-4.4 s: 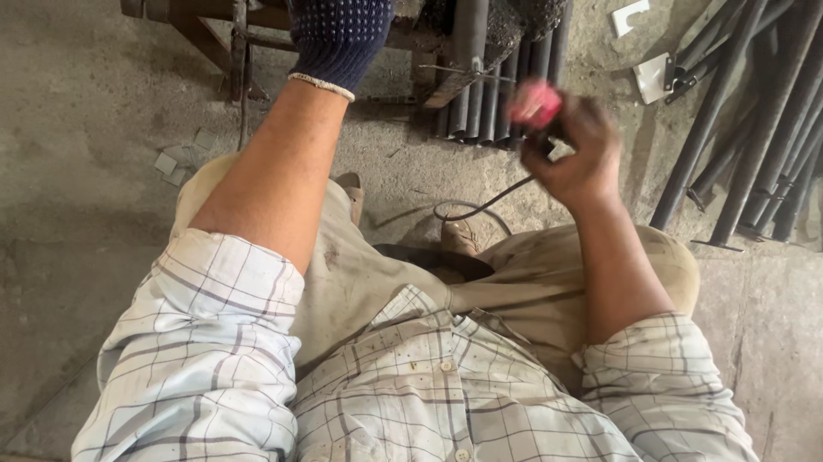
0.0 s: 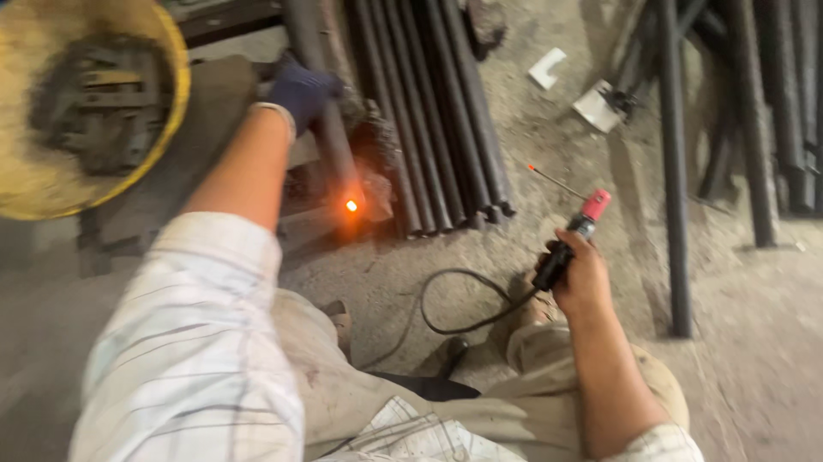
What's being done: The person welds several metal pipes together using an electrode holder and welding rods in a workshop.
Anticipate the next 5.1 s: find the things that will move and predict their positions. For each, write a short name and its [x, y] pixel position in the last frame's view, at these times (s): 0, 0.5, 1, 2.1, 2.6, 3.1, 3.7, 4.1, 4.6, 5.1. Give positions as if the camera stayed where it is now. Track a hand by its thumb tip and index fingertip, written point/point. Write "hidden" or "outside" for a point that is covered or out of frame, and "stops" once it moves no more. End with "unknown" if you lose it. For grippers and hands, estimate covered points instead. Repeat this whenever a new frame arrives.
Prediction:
red and black electrode holder with welding rod: [570, 241] [570, 271] [587, 274] [556, 275] [553, 268] [550, 274] [528, 275] [534, 261] [529, 232] [523, 224]
dark steel pipe: [315, 83] outside hidden hidden hidden hidden hidden outside stops
dark steel pipe: hidden hidden hidden [418, 169] [427, 172] [423, 130] [382, 132] [379, 62] [325, 63] [303, 66]
left hand: [327, 95]/[326, 77] [443, 12]/outside [628, 96]/[615, 79] [446, 235]/[427, 234] [459, 221]/[430, 214] [438, 180]/[451, 175] [341, 246]/[341, 197] [398, 251]/[370, 220] [393, 226]/[357, 194] [373, 200]/[325, 166]
right hand: [561, 235]/[563, 233] [559, 267]/[562, 266] [577, 262]/[581, 266] [550, 272]/[550, 275] [549, 267]/[543, 270] [537, 270]/[541, 271] [513, 267]/[523, 269] [520, 251]/[531, 249] [518, 231]/[527, 227] [511, 216]/[520, 212]

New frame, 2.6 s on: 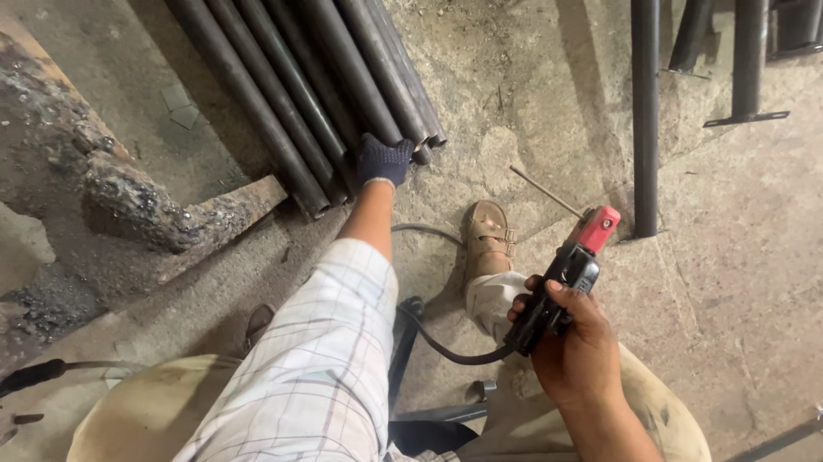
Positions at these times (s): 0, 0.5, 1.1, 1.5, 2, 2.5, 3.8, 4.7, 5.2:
red and black electrode holder with welding rod: [563, 280] [560, 296] [528, 304] [537, 299] [533, 322] [519, 298] [491, 310] [529, 286] [506, 334]
dark steel pipe: [337, 67] [286, 59] [153, 395] outside outside outside outside outside outside
left hand: [408, 138]/[365, 131] [353, 150]/[373, 125] [218, 457]/[170, 386] [329, 314]/[263, 300] [305, 286]/[218, 267] [249, 287]/[121, 269] [173, 327]/[128, 259] outside outside
right hand: [558, 286]/[548, 276] [541, 298]/[546, 286] [505, 304]/[519, 293] [515, 298]/[531, 280] [513, 331]/[528, 308] [497, 303]/[512, 275] [470, 330]/[481, 283] [512, 296]/[520, 268] [490, 346]/[499, 312]

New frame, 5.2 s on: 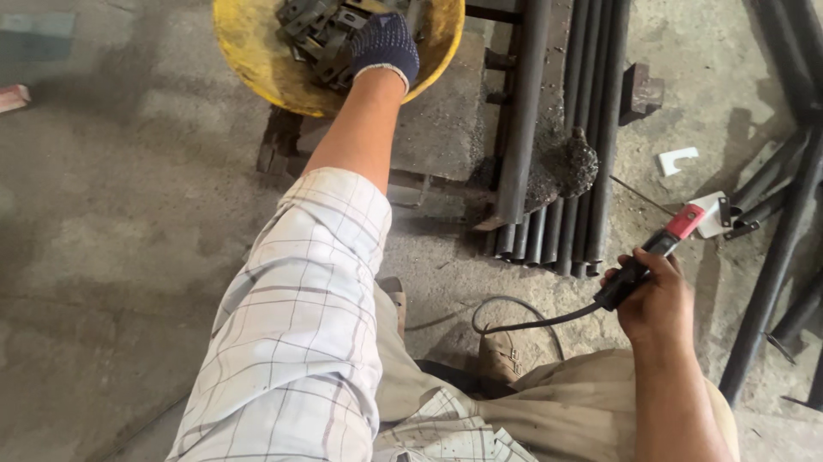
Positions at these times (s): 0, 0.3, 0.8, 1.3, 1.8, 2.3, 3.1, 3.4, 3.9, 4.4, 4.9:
red and black electrode holder with welding rod: [649, 255] [655, 254] [657, 233] [650, 237] [640, 240] [572, 243] [555, 248] [554, 247] [551, 247] stops
small flat slotted metal plate: hidden [395, 14] [506, 227] [496, 199] [500, 199] [500, 201] [496, 200] stops
left hand: [403, 31]/[396, 21] [388, 14]/[378, 16] [464, 214]/[461, 218] [458, 192]/[461, 190] stops
right hand: [640, 255]/[647, 247] [648, 252]/[651, 247] [647, 233]/[654, 219] [640, 235]/[642, 226] [623, 242]/[649, 219] [531, 271]/[593, 230] [518, 281]/[576, 231] [517, 277]/[575, 228] [517, 276]/[569, 234] [514, 287]/[570, 237] [514, 287]/[566, 235]

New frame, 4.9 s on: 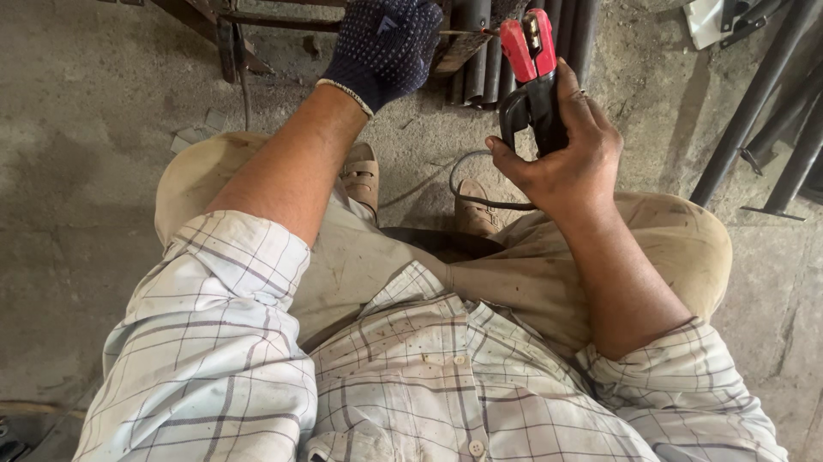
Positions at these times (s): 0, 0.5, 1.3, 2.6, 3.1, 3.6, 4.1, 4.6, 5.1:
red and black electrode holder with welding rod: [538, 87] [537, 87] [535, 86] [605, 73] [631, 40] [575, 21] [548, 37] [546, 47] [544, 50]
small flat slotted metal plate: [465, 32] [467, 32] hidden [475, 33] [484, 38] [492, 49] [485, 48] hidden hidden
left hand: [427, 32]/[425, 31] [429, 27]/[428, 26] [434, 32]/[432, 31] [435, 30]/[428, 23] [438, 44]/[419, 29] [446, 49]/[427, 38] [441, 52]/[434, 32] [440, 41]/[435, 41] [440, 48]/[430, 45]
right hand: [498, 140]/[565, 62] [494, 126]/[546, 48] [493, 132]/[556, 56] [599, 71]/[599, 55] [615, 77]/[625, 43] [561, 97]/[605, 13] [543, 105]/[578, 24] [544, 114]/[569, 34] [543, 111]/[568, 36]

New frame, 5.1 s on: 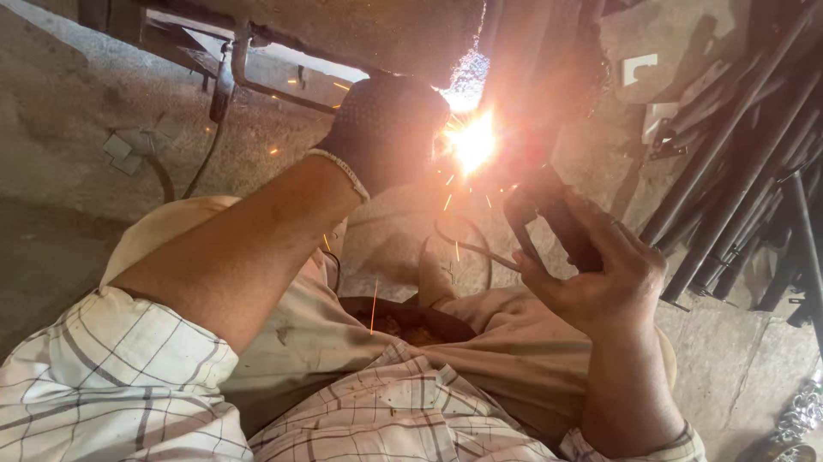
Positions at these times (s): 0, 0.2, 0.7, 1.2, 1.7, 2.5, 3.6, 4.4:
red and black electrode holder with welding rod: [543, 193] [547, 193] [550, 185] [562, 194] [571, 174] [589, 189] [595, 200] [594, 193]
small flat slotted metal plate: hidden hidden hidden hidden [463, 146] [487, 153] hidden hidden
left hand: [433, 140]/[422, 133] [434, 140]/[424, 132] [437, 143]/[424, 130] [443, 143]/[426, 127] [444, 147]/[419, 123] [446, 147]/[415, 129] [459, 148]/[451, 115] [453, 142]/[428, 113]
right hand: [528, 247]/[569, 192] [529, 248]/[571, 190] [536, 242]/[580, 185] [539, 246]/[586, 189] [549, 238]/[599, 183] [561, 245]/[615, 196] stops

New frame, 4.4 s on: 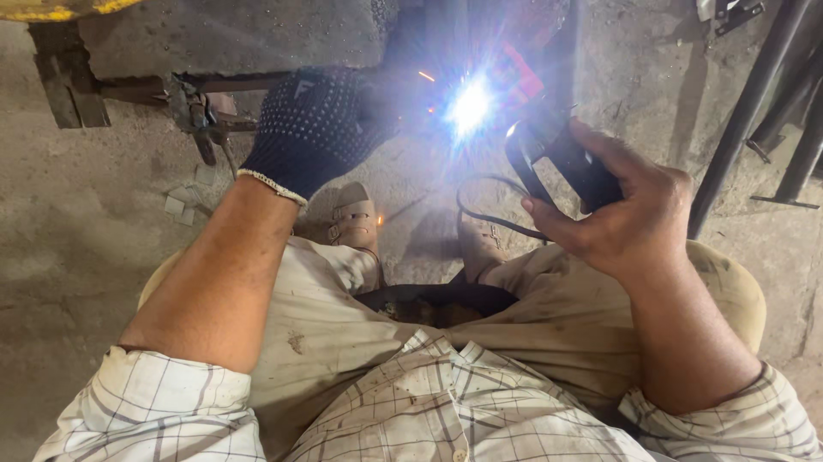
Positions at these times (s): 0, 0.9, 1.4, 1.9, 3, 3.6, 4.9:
red and black electrode holder with welding rod: [550, 126] [530, 154] [521, 161] [517, 166] [522, 163] [683, 111] [623, 150]
dark steel pipe: [450, 36] [450, 36] [450, 36] [450, 36] [450, 36] [450, 36] outside
small flat slotted metal plate: hidden [438, 107] hidden hidden hidden [424, 106] outside
left hand: [401, 119]/[370, 99] [388, 117]/[354, 81] [382, 107]/[357, 92] [387, 110]/[358, 91] [391, 106]/[360, 80] [380, 22]/outside outside
right hand: [533, 195]/[575, 120] [505, 213]/[545, 135] [495, 205]/[513, 168] [496, 206]/[520, 144] [499, 202]/[511, 151] [678, 109]/[666, 104] [623, 129]/[620, 134]

